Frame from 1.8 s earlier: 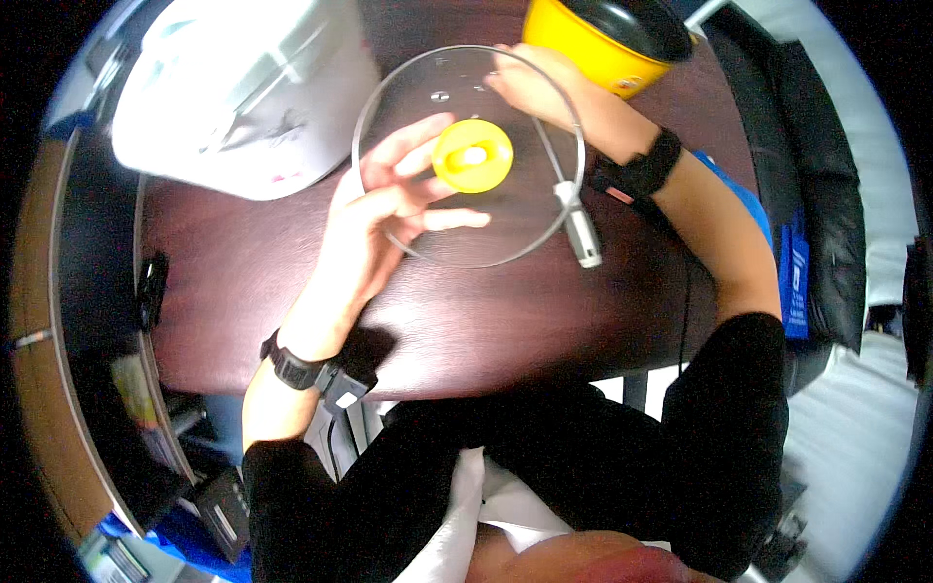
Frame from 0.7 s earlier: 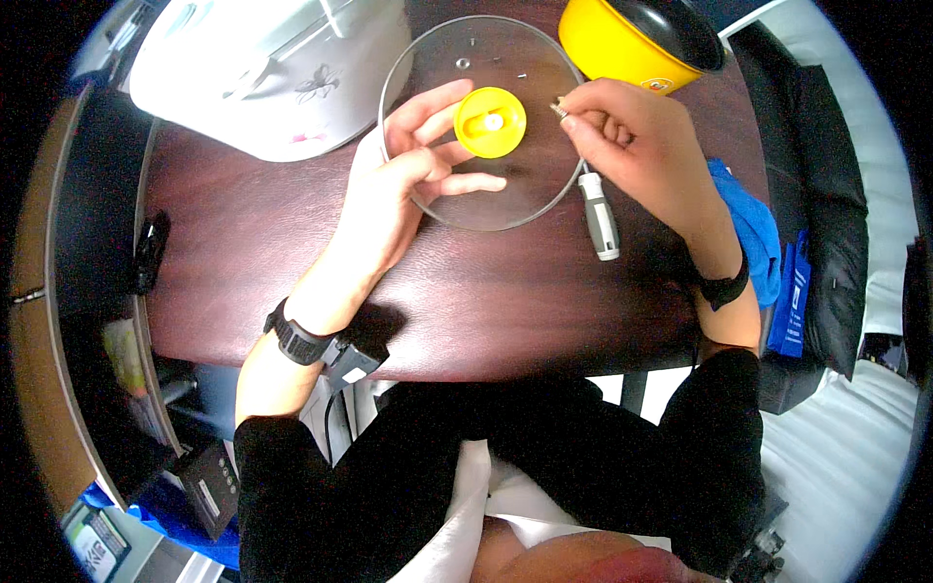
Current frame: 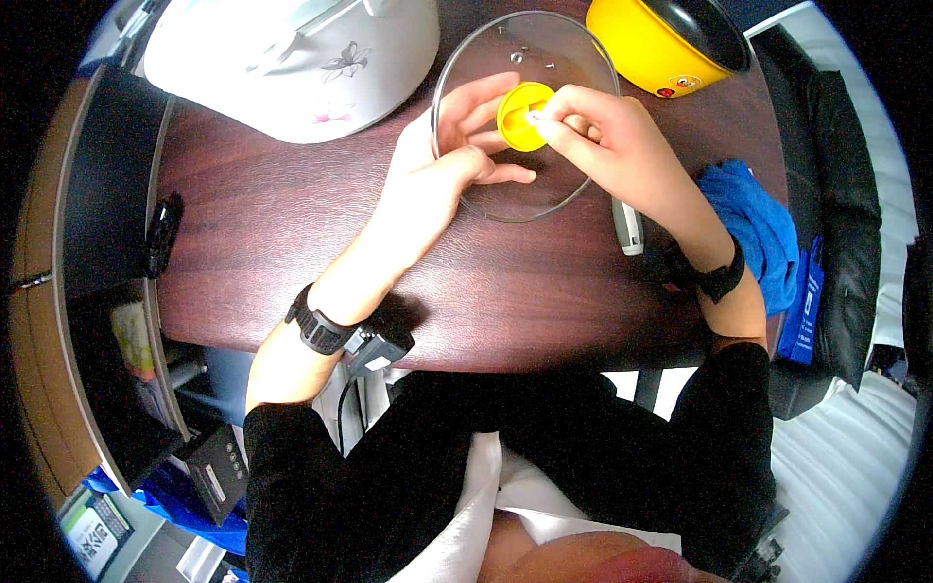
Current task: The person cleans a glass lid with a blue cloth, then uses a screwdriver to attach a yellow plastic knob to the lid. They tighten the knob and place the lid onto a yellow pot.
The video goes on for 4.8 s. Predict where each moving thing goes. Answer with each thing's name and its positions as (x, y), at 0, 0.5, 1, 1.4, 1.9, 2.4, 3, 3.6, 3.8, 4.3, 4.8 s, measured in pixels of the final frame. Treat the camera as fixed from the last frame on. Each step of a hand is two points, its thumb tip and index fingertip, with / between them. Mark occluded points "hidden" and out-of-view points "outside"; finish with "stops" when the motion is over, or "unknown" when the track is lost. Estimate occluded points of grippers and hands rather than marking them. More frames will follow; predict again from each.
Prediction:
left hand: (487, 159)/(510, 80) (492, 162)/(511, 74) (505, 171)/(527, 85) (503, 180)/(533, 86) stops

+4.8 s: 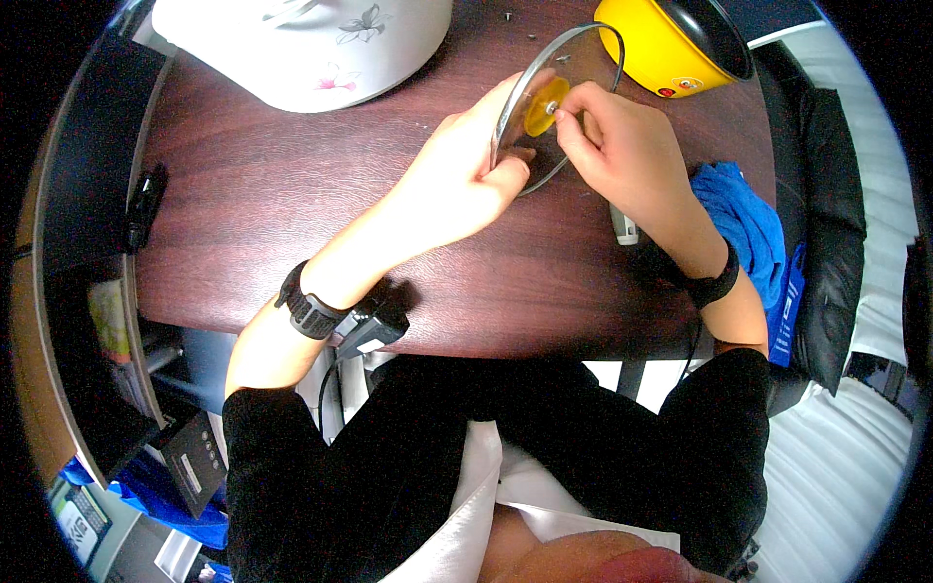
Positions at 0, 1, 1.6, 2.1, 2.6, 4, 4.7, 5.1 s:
glass lid with yellow knob: (548, 106) (550, 107) (553, 113) (555, 106) (524, 86) (524, 86) (529, 86) (527, 68)
gray and white screwdriver: (621, 213) (621, 213) (621, 213) (621, 213) (621, 177) (642, 165) (638, 172) (604, 193)
small metal screw: (553, 108) (554, 110) (558, 116) (559, 107) (527, 85) (523, 88) (530, 87) (524, 73)
right hand: (562, 117)/(575, 116) (559, 114)/(573, 113) (560, 119)/(574, 122) (571, 105)/(581, 123) (611, 183)/(633, 177) (665, 186)/(669, 159) (654, 196)/(653, 179) (639, 187)/(605, 217)

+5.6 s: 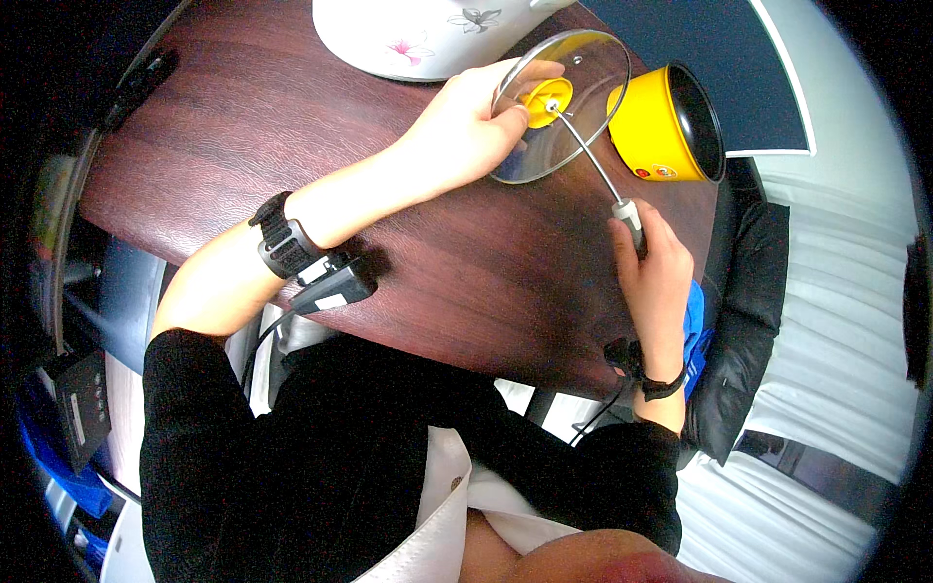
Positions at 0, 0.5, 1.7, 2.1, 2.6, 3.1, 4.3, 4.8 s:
gray and white screwdriver: (621, 203) (588, 218) (592, 228) (627, 220) (632, 210) (636, 211) (584, 224) (617, 204)
left hand: (522, 112)/(557, 72) (523, 101)/(560, 67) (529, 108)/(569, 81) (533, 110)/(565, 85) (531, 115)/(566, 88) (529, 114)/(566, 88) (517, 111)/(557, 84) (522, 101)/(556, 73)
right hand: (617, 223)/(629, 205) (602, 222)/(566, 240) (594, 232)/(580, 254) (616, 235)/(635, 231) (617, 225)/(644, 213) (621, 227)/(650, 212) (598, 211)/(572, 247) (604, 214)/(629, 219)

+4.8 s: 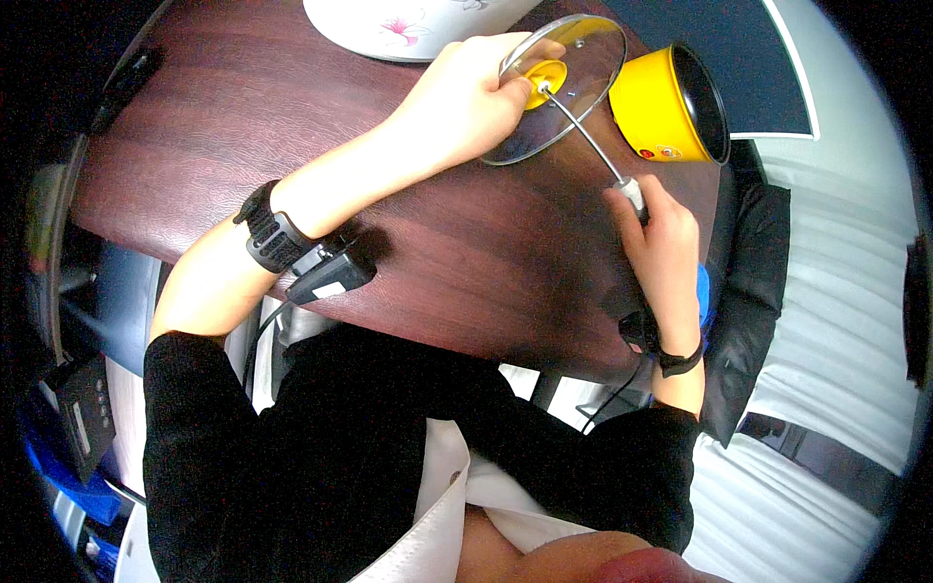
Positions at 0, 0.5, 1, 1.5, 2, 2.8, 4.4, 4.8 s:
glass lid with yellow knob: (548, 86) (552, 92) (541, 92) (553, 92) (538, 77) (525, 58) (531, 60) (534, 68)
gray and white screwdriver: (622, 182) (593, 209) (607, 190) (595, 206) (614, 172) (593, 184) (579, 173) (599, 173)
small metal screw: (544, 87) (545, 92) (538, 93) (548, 92) (542, 77) (531, 62) (535, 63) (537, 71)
left hand: (521, 79)/(556, 51) (520, 90)/(565, 61) (515, 87)/(549, 56) (523, 90)/(564, 57) (513, 75)/(541, 39) (499, 64)/(522, 17) (506, 63)/(530, 20) (504, 66)/(529, 23)
right hand: (608, 193)/(633, 198) (611, 194)/(588, 237) (593, 198)/(612, 200) (613, 191)/(581, 230) (606, 183)/(615, 192) (603, 165)/(580, 216) (585, 169)/(566, 215) (588, 187)/(599, 194)

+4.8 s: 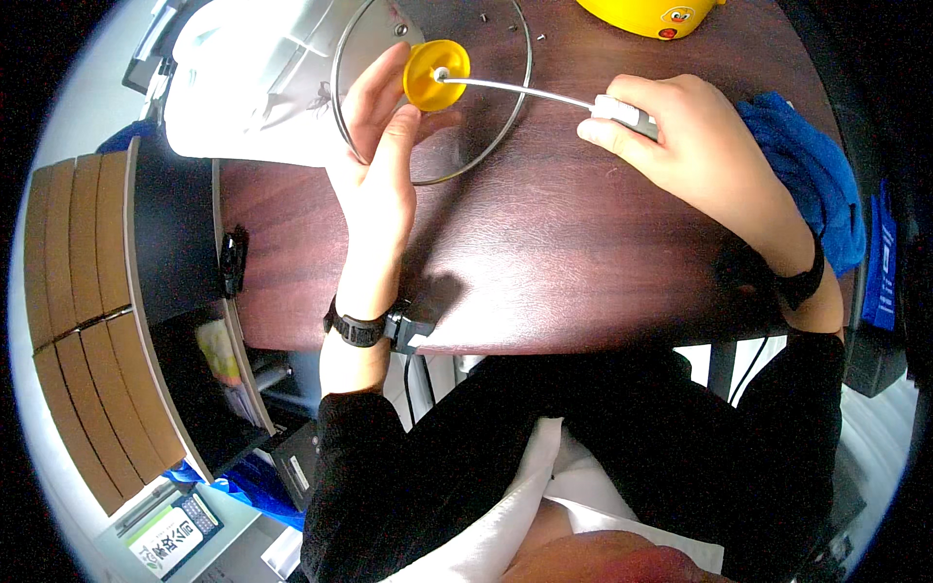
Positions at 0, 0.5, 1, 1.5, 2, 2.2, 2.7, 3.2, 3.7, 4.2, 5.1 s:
glass lid with yellow knob: (436, 76) (445, 81) (451, 85) (451, 105) (424, 93) (430, 91) (439, 93) (458, 101) (515, 112) (503, 138) (456, 103)
gray and white screwdriver: (595, 106) (610, 95) (612, 96) (602, 125) (558, 158) (559, 164) (598, 121) (624, 103) (627, 48) (612, 50) (617, 120)
small metal screw: (442, 74) (453, 81) (459, 85) (457, 106) (430, 93) (436, 92) (442, 93) (462, 101) (521, 116) (510, 140) (462, 103)
left hand: (407, 103)/(391, 52) (413, 108)/(405, 54) (422, 115)/(416, 58) (403, 148)/(422, 71) (388, 154)/(389, 65) (386, 149)/(387, 64) (340, 128)/(394, 62) (353, 124)/(412, 71) (417, 135)/(502, 68) (413, 160)/(519, 92) (388, 136)/(456, 53)
right hand: (586, 133)/(622, 125) (617, 126)/(637, 92) (620, 126)/(637, 88) (601, 145)/(628, 132) (560, 158)/(569, 205) (558, 158)/(564, 211) (600, 143)/(625, 140) (623, 124)/(643, 118) (611, 65)/(612, 81) (596, 73)/(596, 81) (630, 143)/(634, 118)

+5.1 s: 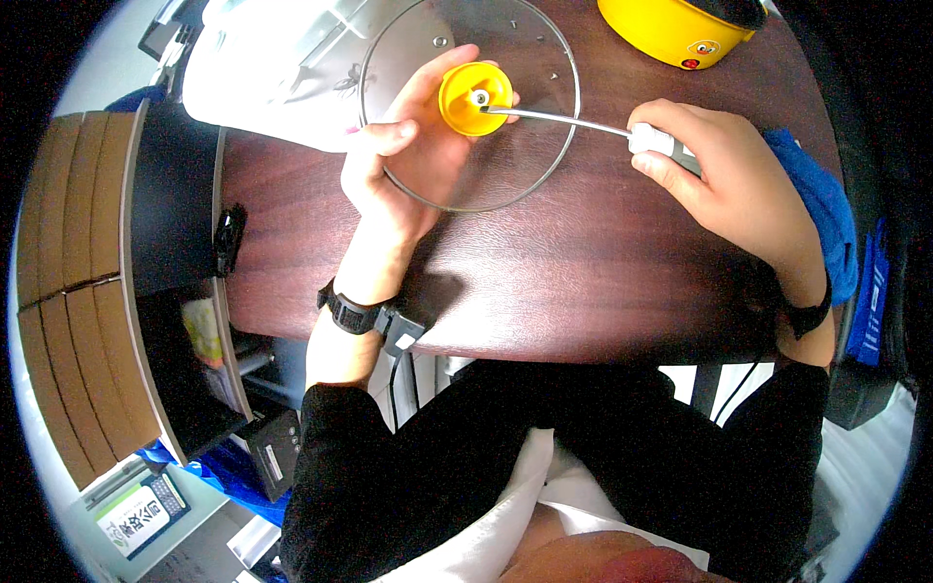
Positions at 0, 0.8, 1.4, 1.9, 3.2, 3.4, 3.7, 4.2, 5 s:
glass lid with yellow knob: (474, 99) (465, 103) (443, 95) (452, 95) (462, 102) (455, 104) (455, 102) (467, 104) (452, 99)
gray and white screwdriver: (631, 134) (620, 145) (578, 174) (589, 158) (611, 160) (588, 176) (574, 182) (608, 149) (583, 167)
small metal screw: (480, 99) (471, 104) (449, 95) (458, 95) (469, 103) (461, 104) (461, 102) (471, 106) (459, 100)
left hand: (402, 122)/(478, 50) (422, 170)/(472, 49) (433, 169)/(441, 50) (432, 152)/(447, 49) (413, 158)/(468, 52) (417, 168)/(461, 55) (423, 150)/(460, 56) (412, 141)/(475, 55) (420, 151)/(452, 51)
right hand: (642, 158)/(647, 135) (625, 167)/(627, 152) (586, 161)/(568, 207) (594, 140)/(585, 195) (605, 176)/(626, 177) (584, 183)/(597, 206) (578, 167)/(567, 219) (603, 168)/(625, 157) (585, 152)/(574, 202)

